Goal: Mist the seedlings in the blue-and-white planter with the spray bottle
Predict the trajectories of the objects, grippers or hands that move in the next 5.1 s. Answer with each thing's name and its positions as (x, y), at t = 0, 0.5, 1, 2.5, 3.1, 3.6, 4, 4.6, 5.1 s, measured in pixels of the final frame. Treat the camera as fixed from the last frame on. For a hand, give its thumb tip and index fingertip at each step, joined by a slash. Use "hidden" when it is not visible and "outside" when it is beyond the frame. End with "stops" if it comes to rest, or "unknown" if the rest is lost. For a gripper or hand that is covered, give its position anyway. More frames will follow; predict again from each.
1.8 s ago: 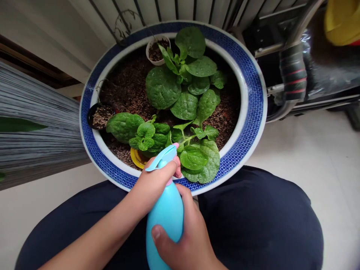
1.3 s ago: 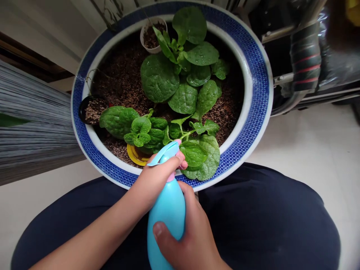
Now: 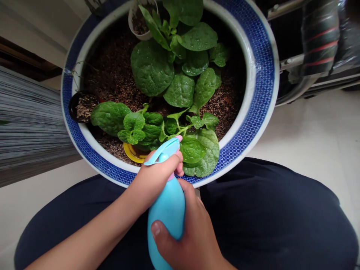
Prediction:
light blue spray bottle with pink trigger: (168, 202) (165, 204) (164, 202) (173, 196) (175, 196) (174, 195) (175, 196) (171, 211) (161, 230)
left hand: (183, 153)/(183, 166) (181, 151)/(186, 159) (179, 153)/(179, 163) (191, 153)/(188, 136) (192, 151)/(194, 147) (193, 152)/(189, 140) (193, 153)/(189, 139) (188, 156)/(191, 156) (181, 170)/(180, 186)
right hand: (162, 219)/(171, 183) (158, 223)/(169, 184) (158, 222)/(167, 184) (165, 216)/(177, 180) (167, 215)/(176, 178) (167, 214)/(176, 178) (168, 215)/(176, 178) (163, 231)/(174, 188) (152, 250)/(163, 208)

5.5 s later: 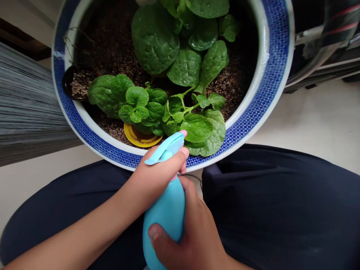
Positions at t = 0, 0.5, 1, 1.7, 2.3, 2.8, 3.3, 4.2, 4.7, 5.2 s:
light blue spray bottle with pink trigger: (167, 202) (166, 204) (169, 202) (169, 197) (170, 191) (178, 184) (180, 180) (182, 179) (178, 178) (174, 177)
left hand: (188, 148)/(184, 168) (184, 154)/(182, 169) (187, 154)/(187, 167) (186, 152)/(183, 167) (195, 145)/(196, 151) (207, 145)/(207, 130) (207, 143)/(203, 121) (211, 140)/(203, 122) (203, 139)/(197, 122) (199, 138)/(195, 124)
right hand: (159, 222)/(168, 181) (155, 225)/(167, 185) (158, 223)/(167, 185) (155, 221)/(169, 178) (160, 213)/(169, 175) (165, 205)/(180, 167) (168, 199)/(180, 166) (169, 199)/(181, 165) (167, 197)/(179, 164) (163, 198)/(176, 163)

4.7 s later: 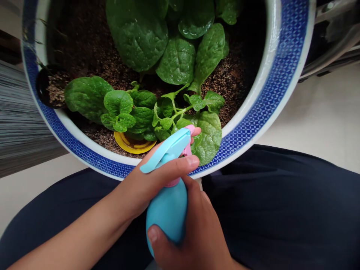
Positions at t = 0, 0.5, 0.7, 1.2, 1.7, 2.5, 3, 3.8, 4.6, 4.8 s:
light blue spray bottle with pink trigger: (168, 201) (164, 200) (165, 199) (167, 198) (168, 211) (153, 236) (139, 232) outside (185, 194) (194, 191)
left hand: (196, 155)/(191, 128) (191, 154)/(189, 131) (193, 154)/(190, 131) (195, 154)/(194, 127) (199, 161)/(193, 132) (173, 159)/(175, 185) (153, 157)/(152, 182) unknown
right hand: (157, 220)/(172, 177) (153, 220)/(169, 176) (154, 219)/(169, 176) (158, 219)/(170, 177) (156, 238)/(173, 182) (150, 258)/(159, 211) (137, 246)/(148, 194) outside/(208, 226) (147, 158)/(158, 151) (169, 144)/(174, 143)

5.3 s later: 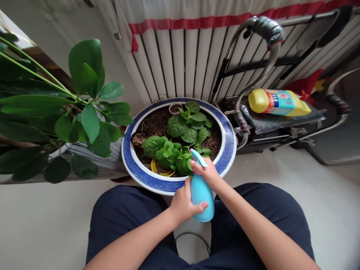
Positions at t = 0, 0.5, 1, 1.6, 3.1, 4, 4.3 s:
light blue spray bottle with pink trigger: (201, 189) (203, 190) (204, 192) (198, 178) (184, 178) (186, 189) (185, 189)
left hand: (209, 202)/(194, 179) (209, 203)/(195, 181) (215, 210)/(196, 181) (207, 194)/(192, 170) (195, 188)/(180, 170) (199, 201)/(182, 180) (196, 198)/(180, 179)
right hand: (190, 161)/(193, 168) (192, 162)/(193, 165) (185, 169)/(188, 171) (180, 156)/(181, 150) (166, 159)/(162, 154) (171, 170)/(170, 174) (169, 170)/(165, 165)

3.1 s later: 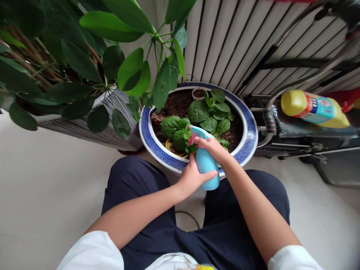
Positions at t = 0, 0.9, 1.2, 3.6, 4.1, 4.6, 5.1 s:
light blue spray bottle with pink trigger: (206, 160) (207, 171) (206, 170) (168, 147) (170, 144) (181, 151) (189, 145)
left hand: (217, 171)/(199, 153) (216, 184)/(199, 163) (214, 181)/(198, 161) (169, 140)/(171, 144) unknown
right hand: (193, 138)/(187, 133) (197, 149)/(193, 153) (196, 149)/(189, 144) unknown

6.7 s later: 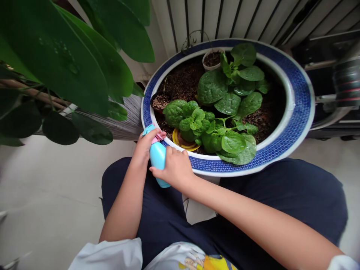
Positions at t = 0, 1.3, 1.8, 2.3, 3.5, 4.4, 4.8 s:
light blue spray bottle with pink trigger: (157, 155) (168, 143) (185, 145) (195, 144) (230, 147) (258, 197) (250, 211)
left hand: (161, 129)/(159, 130) (162, 134)/(168, 118) (194, 166)/(186, 138) (210, 169)/(193, 141) (236, 175)/(228, 138) (260, 226)/(253, 177) (252, 237)/(247, 188)
right hand: (151, 168)/(166, 154) (163, 159)/(170, 136) (170, 132)/(173, 112) (176, 131)/(178, 127) (226, 118)/(225, 114) (256, 173)/(258, 175) (240, 189)/(244, 189)

